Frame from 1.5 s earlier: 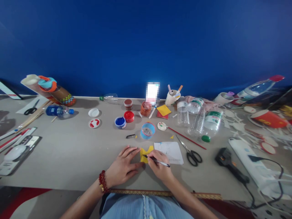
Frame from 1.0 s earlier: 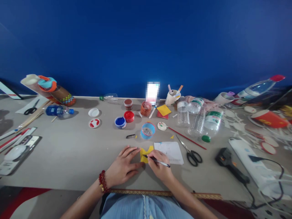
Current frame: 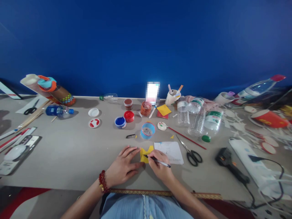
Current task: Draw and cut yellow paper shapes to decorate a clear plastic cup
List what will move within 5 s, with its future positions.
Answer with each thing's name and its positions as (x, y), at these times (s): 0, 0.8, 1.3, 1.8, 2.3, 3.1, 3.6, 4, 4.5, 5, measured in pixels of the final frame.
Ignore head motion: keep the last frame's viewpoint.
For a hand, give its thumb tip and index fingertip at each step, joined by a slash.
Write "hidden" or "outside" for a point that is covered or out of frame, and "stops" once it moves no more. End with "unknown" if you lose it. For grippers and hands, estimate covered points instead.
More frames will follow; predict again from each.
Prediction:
black and clear pen: (157, 161) (158, 162) (158, 164) (158, 164) (166, 161) (162, 161) stops
right hand: (151, 157)/(149, 159) (152, 159)/(152, 163) (152, 161)/(151, 165) (151, 161)/(150, 165) (159, 157)/(157, 160) (155, 157)/(153, 159) (154, 157)/(152, 159) (155, 159)/(153, 162) (156, 160)/(155, 164) (156, 157)/(154, 159)

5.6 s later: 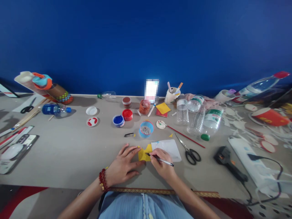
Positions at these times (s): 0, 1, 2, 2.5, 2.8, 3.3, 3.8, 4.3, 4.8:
black and clear pen: (160, 159) (161, 160) (162, 162) (162, 162) (162, 162) (164, 162) (182, 142) (167, 117) (166, 118)
left hand: (138, 172)/(146, 162) (138, 172)/(145, 162) (138, 172)/(145, 162) (137, 172)/(146, 162) (137, 172)/(146, 162) (137, 172)/(146, 163) (132, 159)/(138, 150) (136, 147)/(138, 146) (136, 146)/(139, 148)
right hand: (153, 156)/(151, 158) (154, 156)/(152, 158) (155, 159)/(154, 162) (154, 159)/(154, 163) (155, 159)/(154, 163) (156, 157)/(154, 159) (172, 137)/(171, 136) (168, 119)/(170, 120) (170, 121)/(170, 122)

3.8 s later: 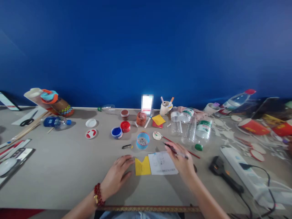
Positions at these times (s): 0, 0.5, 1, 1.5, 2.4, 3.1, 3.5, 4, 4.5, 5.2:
black and clear pen: (176, 151) (162, 128) (161, 129) stops
notched yellow paper piece: (143, 167) (143, 167) (143, 167) (142, 166) (152, 172) (143, 167) (145, 165) stops
large black-handled scissors: (192, 164) (192, 164) (192, 164) (192, 164) (192, 164) (186, 162) (190, 167) (198, 171) (194, 172) (186, 170)
left hand: (130, 171)/(135, 162) (133, 158)/(135, 158) (134, 158)/(137, 159) (133, 157)/(135, 160) (145, 173)/(144, 169) (140, 173)/(140, 172) (141, 171)/(141, 170) (144, 169)/(144, 168) stops
right hand: (167, 147)/(166, 146) (163, 130)/(165, 131) (165, 132)/(165, 132) (157, 168)/(153, 160) (158, 175)/(156, 168) (192, 170)/(191, 167) (196, 176)/(195, 175) (204, 183)/(199, 176) (201, 183)/(199, 179) (190, 178)/(193, 178)

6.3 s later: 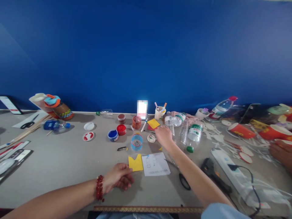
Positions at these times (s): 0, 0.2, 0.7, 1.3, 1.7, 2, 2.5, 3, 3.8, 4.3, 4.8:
black and clear pen: (152, 131) (156, 130) (164, 129) (158, 160) (139, 165) stops
notched yellow paper piece: (136, 164) (136, 164) (136, 164) (134, 167) (132, 168) stops
left hand: (134, 168)/(131, 171) (127, 171)/(125, 172) (131, 170)/(133, 160) (129, 172)/(132, 163) (129, 175)/(131, 164) stops

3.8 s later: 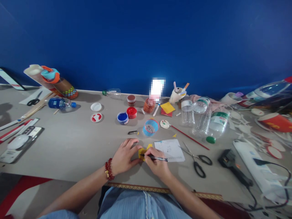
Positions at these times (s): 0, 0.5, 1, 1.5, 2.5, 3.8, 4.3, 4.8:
black and clear pen: (155, 158) (156, 158) (157, 157) (161, 157) (158, 157) (160, 157) stops
right hand: (147, 156)/(146, 159) (148, 156)/(147, 160) (149, 155)/(148, 158) (153, 154)/(152, 158) (150, 155)/(150, 159) (152, 154)/(152, 159) stops

